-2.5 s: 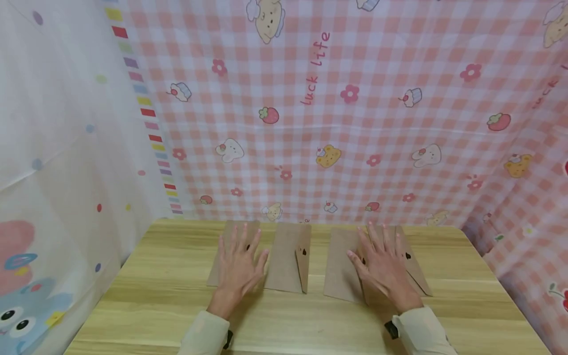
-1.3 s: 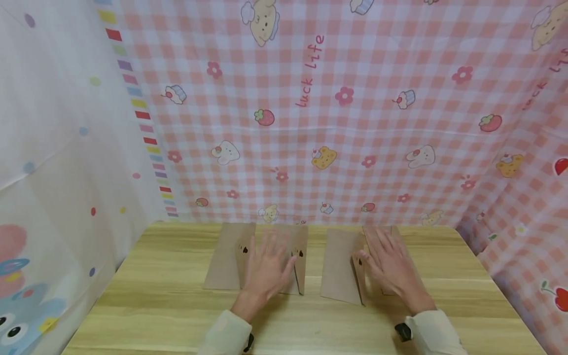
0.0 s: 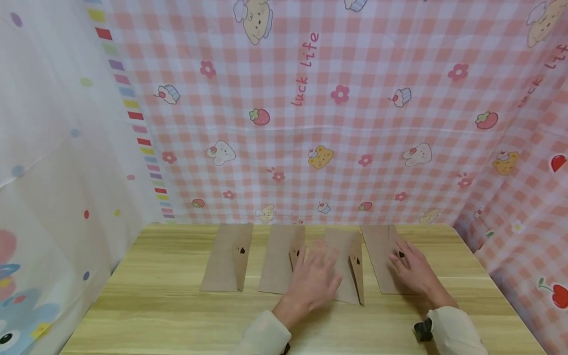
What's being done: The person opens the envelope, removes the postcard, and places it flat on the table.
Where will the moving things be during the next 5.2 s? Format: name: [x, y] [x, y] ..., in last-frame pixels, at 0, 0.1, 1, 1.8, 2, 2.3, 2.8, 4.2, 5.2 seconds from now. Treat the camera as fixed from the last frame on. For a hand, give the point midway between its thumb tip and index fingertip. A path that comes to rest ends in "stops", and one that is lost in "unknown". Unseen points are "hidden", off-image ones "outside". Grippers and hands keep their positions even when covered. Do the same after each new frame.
brown kraft envelope: [389, 258] [389, 258] [387, 258] [377, 257] stops
left hand: [337, 255] [339, 256] [372, 276] [381, 290] [380, 293] [381, 297] [379, 300] unknown
right hand: [386, 244] [387, 245] [386, 254] [377, 257] [376, 258] [377, 258] [376, 258] [377, 256] [384, 251]

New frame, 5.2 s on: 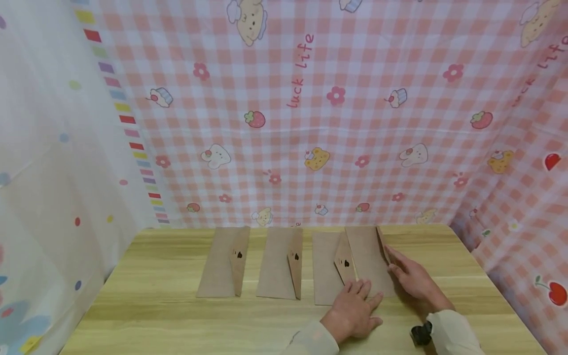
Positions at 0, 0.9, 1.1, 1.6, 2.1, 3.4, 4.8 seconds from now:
right hand: [382, 252] [396, 250] [398, 250] [400, 253] [399, 255] [389, 251] [389, 251]

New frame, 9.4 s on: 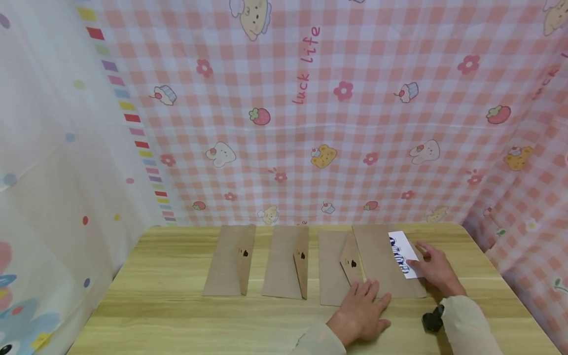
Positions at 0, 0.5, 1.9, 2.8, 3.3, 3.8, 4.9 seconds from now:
white postcard with blue print: [400, 255] [402, 255] [405, 254] [409, 256] [412, 256] [414, 257] [418, 258]
right hand: [406, 248] [409, 248] [412, 247] [411, 247] [414, 246] [416, 247] [424, 246]

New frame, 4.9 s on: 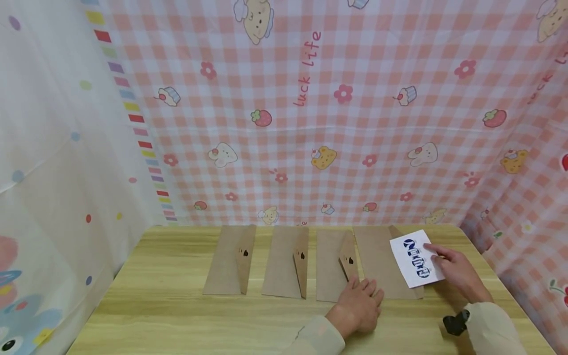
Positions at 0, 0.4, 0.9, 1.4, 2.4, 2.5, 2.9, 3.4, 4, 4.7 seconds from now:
white postcard with blue print: [416, 258] [422, 258] [425, 258] [429, 259] [436, 267] [437, 267] [440, 276] [444, 286] [443, 302] [440, 318]
right hand: [422, 246] [426, 245] [426, 246] [431, 248] [436, 252] [435, 252] [438, 255] [439, 265] [435, 278] [436, 292]

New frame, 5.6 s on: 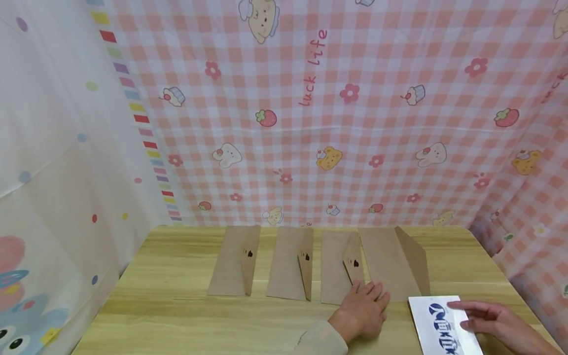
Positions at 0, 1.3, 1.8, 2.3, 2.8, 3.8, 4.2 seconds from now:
white postcard with blue print: [445, 331] [430, 336] stops
right hand: [443, 307] [429, 312] [428, 312] stops

